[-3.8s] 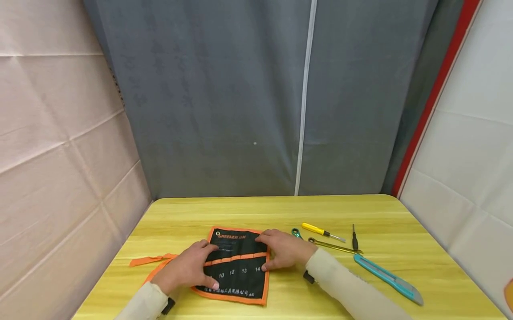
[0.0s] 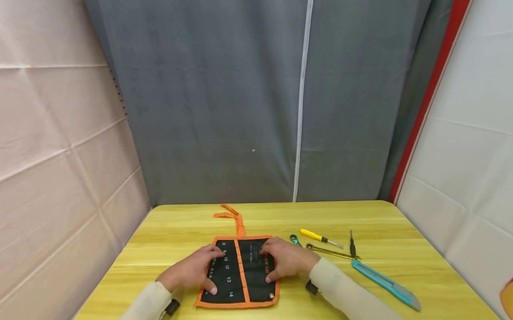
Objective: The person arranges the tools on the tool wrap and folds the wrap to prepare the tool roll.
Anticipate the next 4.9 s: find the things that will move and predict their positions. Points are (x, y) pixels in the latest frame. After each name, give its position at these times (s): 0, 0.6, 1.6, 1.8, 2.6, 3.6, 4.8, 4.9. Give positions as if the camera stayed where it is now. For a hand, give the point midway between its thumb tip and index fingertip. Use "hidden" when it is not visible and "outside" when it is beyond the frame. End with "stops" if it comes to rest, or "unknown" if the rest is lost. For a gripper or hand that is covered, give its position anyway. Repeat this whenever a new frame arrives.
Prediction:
teal utility knife: (386, 284) (386, 284) (386, 284) (386, 284) (386, 284) (379, 282) (355, 262) (353, 260)
right hand: (261, 270) (270, 264) (303, 259) (312, 258) (344, 265) (368, 277) (355, 266) (353, 264)

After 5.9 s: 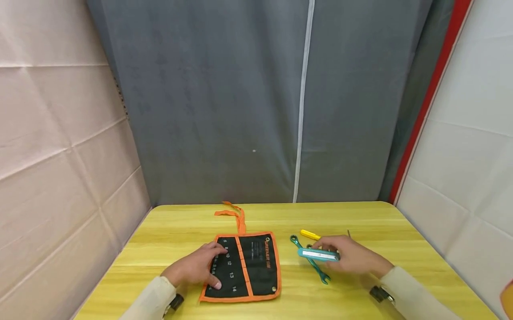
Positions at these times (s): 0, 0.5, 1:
teal utility knife: (321, 255) (303, 259) (286, 266)
right hand: (319, 260) (301, 262) (288, 270)

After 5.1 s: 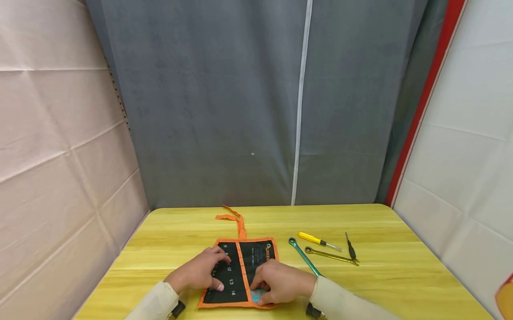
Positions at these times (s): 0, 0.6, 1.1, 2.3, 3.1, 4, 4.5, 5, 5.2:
left hand: (226, 279) (228, 279) (227, 280) (225, 277) (219, 269) (220, 275) (218, 281) stops
right hand: (252, 302) (259, 299) (256, 300) (279, 280) (301, 271) (315, 275) (310, 272) (308, 268) (308, 265)

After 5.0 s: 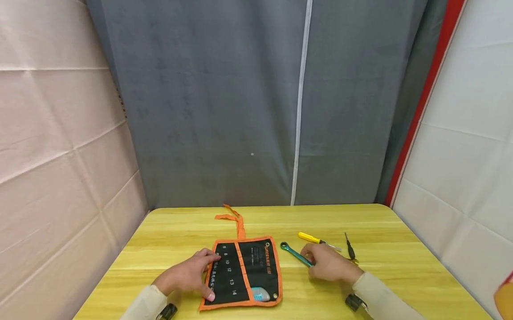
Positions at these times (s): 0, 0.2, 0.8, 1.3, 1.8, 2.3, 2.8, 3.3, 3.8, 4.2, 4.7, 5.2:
green combination wrench: (304, 260) (303, 258) (302, 256) (289, 267) (279, 275) (275, 277) (269, 279) (261, 281) (262, 283) (264, 284) (264, 284) (259, 284)
right hand: (307, 267) (307, 265) (303, 263) (295, 274) (287, 283) (281, 285) (277, 285) (268, 286) (268, 287) (276, 288) (284, 291) (272, 289)

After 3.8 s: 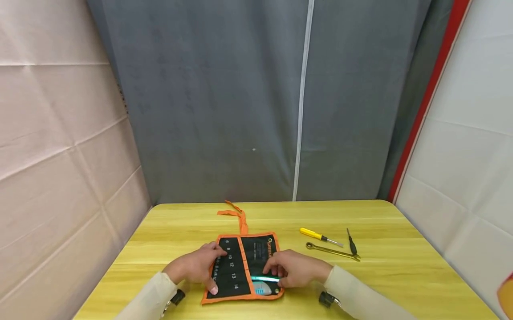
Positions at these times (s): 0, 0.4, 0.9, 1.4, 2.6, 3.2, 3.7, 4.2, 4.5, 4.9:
gold combination wrench: (333, 252) (333, 252) (333, 252) (333, 252) (333, 252) (333, 252) (333, 252) (333, 252) (333, 252) (328, 241)
right hand: (271, 283) (279, 283) (287, 286) (275, 284) (266, 283) (279, 274) (296, 266) (311, 256) (319, 255) (332, 254)

